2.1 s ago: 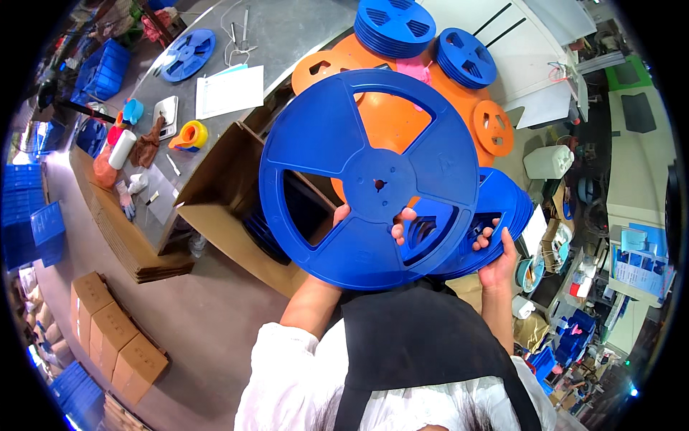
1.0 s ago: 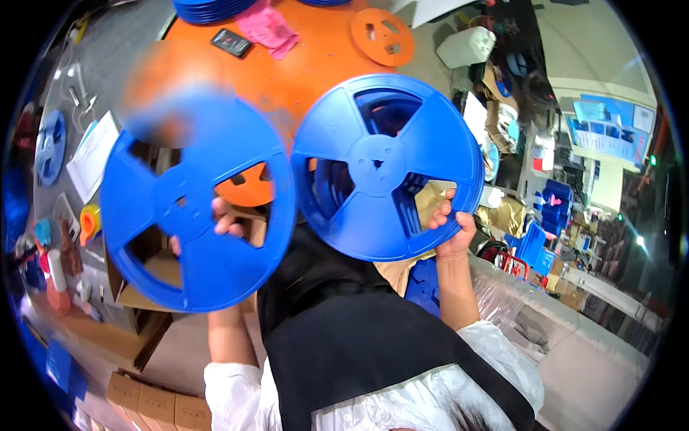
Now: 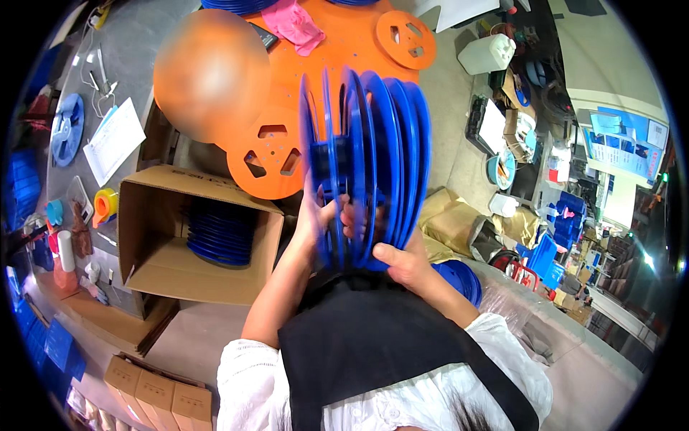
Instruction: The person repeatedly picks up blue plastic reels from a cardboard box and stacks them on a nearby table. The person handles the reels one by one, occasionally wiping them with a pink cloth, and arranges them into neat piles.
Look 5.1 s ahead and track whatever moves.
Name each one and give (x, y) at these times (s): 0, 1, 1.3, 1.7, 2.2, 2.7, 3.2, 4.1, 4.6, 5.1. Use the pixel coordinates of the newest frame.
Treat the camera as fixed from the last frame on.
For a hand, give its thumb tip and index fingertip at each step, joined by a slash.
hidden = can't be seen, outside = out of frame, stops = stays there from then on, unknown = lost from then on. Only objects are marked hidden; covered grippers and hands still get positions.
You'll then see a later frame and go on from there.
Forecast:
small bunch of blue plastic reels: (325, 167) (311, 170) (243, 187) (189, 209) (285, 171) (297, 183) (283, 172) (215, 280) (214, 260) (214, 260)
stack of blue plastic reels: (388, 167) (428, 195) (419, 177) (414, 167) (354, 154) (424, 185) (403, 187) (350, 191) (350, 188) (355, 166)
left hand: (346, 202)/(332, 170) (285, 189)/(338, 180) (225, 231)/(269, 186) (202, 246)/(219, 204) (338, 205)/(333, 181) (281, 226)/(323, 188) (260, 202)/(306, 176) (225, 281)/(212, 278) (232, 284)/(237, 282) (238, 227)/(238, 216)
right hand: (379, 247)/(362, 206) (473, 205)/(458, 189) (492, 221)/(479, 194) (500, 216)/(485, 186) (354, 260)/(344, 213) (467, 181)/(452, 168) (456, 178)/(440, 167) (404, 166)/(380, 161) (408, 174)/(383, 163) (478, 182)/(439, 164)

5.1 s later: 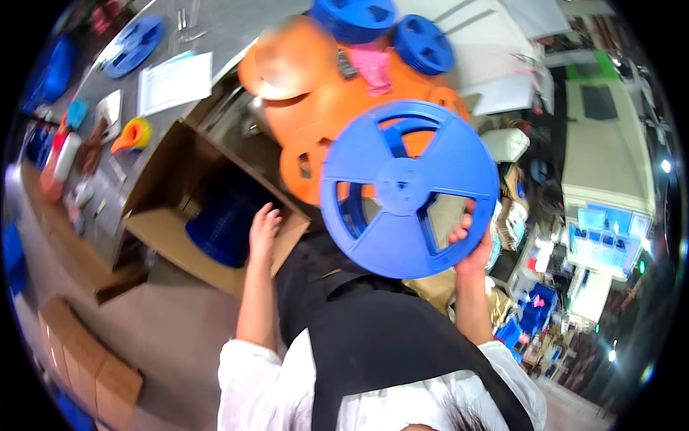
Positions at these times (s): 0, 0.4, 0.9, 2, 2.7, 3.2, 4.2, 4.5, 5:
stack of blue plastic reels: (407, 187) (409, 188) (442, 190) (448, 196) (437, 144) (353, 177) (250, 306) (265, 309) (271, 303)
left hand: (272, 212)/(271, 204) (277, 195)/(264, 176) (354, 208)/(365, 185) (308, 182)/(355, 170) (339, 181)/(346, 162) (339, 206)/(379, 195) (262, 320)/(271, 302) (276, 318)/(281, 301) (280, 311)/(286, 295)
right hand: (492, 218)/(468, 202) (494, 227)/(476, 209) (469, 227)/(449, 208) (508, 236)/(489, 221) (464, 211)/(434, 180) (446, 218)/(452, 186) (246, 213)/(243, 200) (237, 211)/(233, 200) (237, 215)/(242, 208)

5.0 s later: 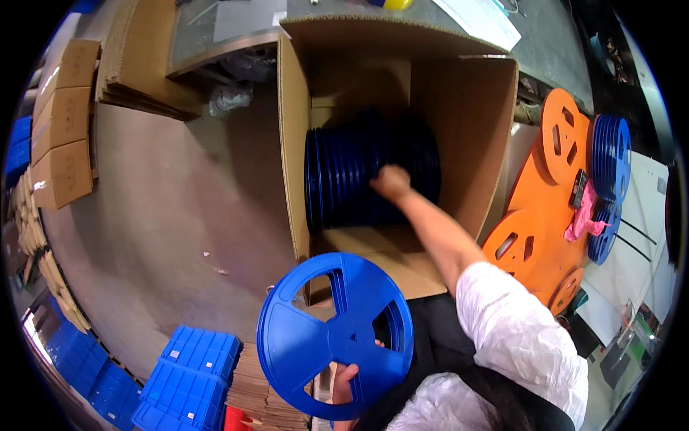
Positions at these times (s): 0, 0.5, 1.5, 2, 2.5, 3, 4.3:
stack of blue plastic reels: (342, 336) (332, 340) (333, 284) (374, 138) (378, 126) (376, 130) (421, 108)
left hand: (356, 363)/(363, 338) (351, 368)/(354, 340) (348, 324)/(356, 292) (418, 158)/(410, 143) (420, 128)/(406, 125) (422, 130)/(406, 133) (369, 218)/(366, 203)
right hand: (370, 183)/(381, 182) (374, 224)/(379, 200) (396, 219)/(409, 188) (373, 209)/(382, 183) (375, 219)/(383, 190) (376, 224)/(382, 195) (381, 198)/(393, 179)

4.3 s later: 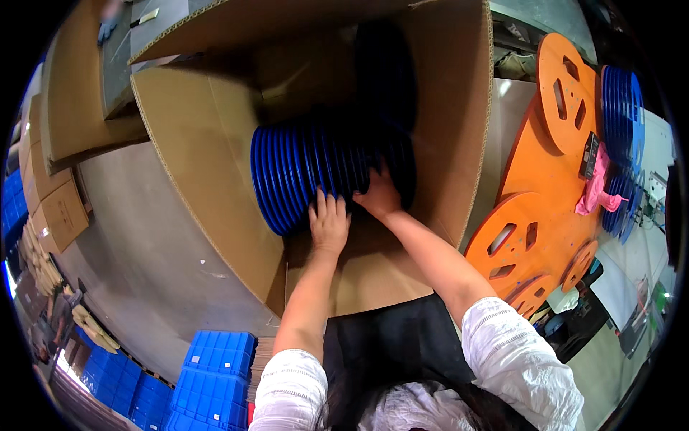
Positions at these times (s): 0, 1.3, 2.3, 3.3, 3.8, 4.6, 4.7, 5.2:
tall stack of blue plastic reels: (622, 119) (622, 119) (622, 119) (622, 119) (627, 117) (627, 124) (650, 139) (580, 316)
left hand: (345, 211)/(338, 196) (322, 177)/(307, 163) (321, 241)/(306, 228) (349, 303)/(340, 290) (373, 296)/(365, 281) (353, 300)/(348, 290) (351, 293)/(347, 282) (357, 275)/(358, 253)
right hand: (355, 188)/(368, 163) (343, 191)/(343, 167) (350, 237)/(351, 215) (467, 296)/(469, 276) (614, 102)/(626, 103) (619, 128)/(616, 124) (649, 165)/(645, 160) (601, 381)/(599, 372)

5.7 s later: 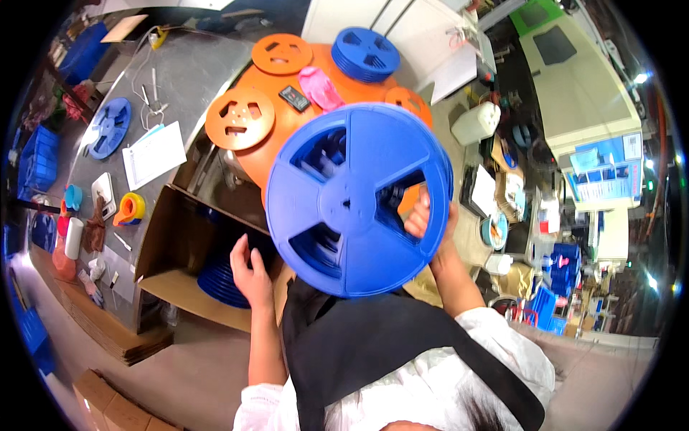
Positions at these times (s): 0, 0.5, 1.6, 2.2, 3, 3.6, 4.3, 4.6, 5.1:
tall stack of blue plastic reels: (355, 200) (400, 202) (460, 227) (473, 208) (464, 221) (469, 248) (473, 257) (474, 260) (457, 261)
few blue plastic reels: hidden (356, 200) (391, 172) (341, 160) (405, 188) (433, 182) (446, 186) (449, 187) (455, 194)
left hand: (255, 251)/(247, 238) (360, 219)/(343, 199) (375, 175)/(403, 177) (332, 177)/(353, 161) (418, 210)/(419, 207) (417, 186)/(444, 198) (433, 199)/(459, 199) (436, 201)/(463, 206) (442, 206)/(469, 212)
right hand: (452, 200)/(427, 204) (413, 224)/(401, 213) (505, 242)/(492, 237) (532, 252)/(518, 247) (480, 230)/(467, 227) (492, 246)/(484, 239) (487, 260)/(484, 253) (489, 263)/(485, 256) (492, 257)/(482, 252)

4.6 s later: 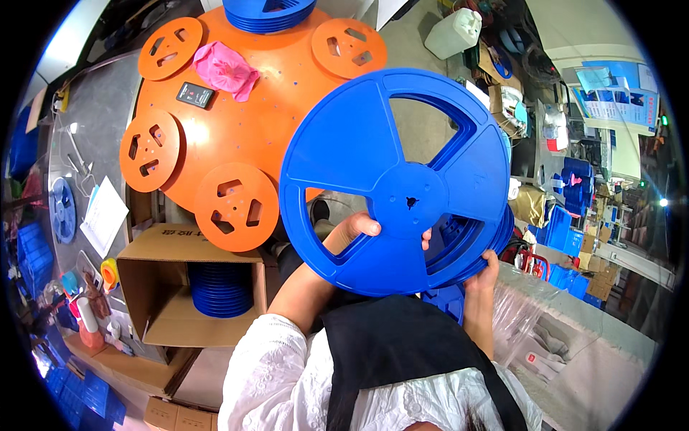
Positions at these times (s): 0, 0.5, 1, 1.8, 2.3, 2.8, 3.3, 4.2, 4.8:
tall stack of blue plastic reels: (465, 242) (442, 246) (460, 237) (442, 198) (438, 200) (461, 218) (459, 237) (398, 207) (410, 222)
few blue plastic reels: (403, 192) (413, 203) (403, 207) (274, 198) (363, 196) (359, 200) (384, 200) (372, 203) (292, 198)
left hand: (378, 228)/(429, 214) (389, 238)/(439, 222) (375, 241)/(422, 222) (302, 214)/(302, 190) (392, 229)/(399, 224) (349, 233)/(368, 214) (362, 230)/(405, 208) (383, 228)/(352, 181) (296, 227)/(330, 200)
right hand: (482, 251)/(477, 241) (485, 244)/(473, 238) (485, 253)/(475, 238) (503, 267)/(495, 231) (399, 275)/(397, 237) (470, 248)/(463, 227) (478, 245)/(467, 234) (428, 270)/(410, 239) (455, 252)/(442, 233)

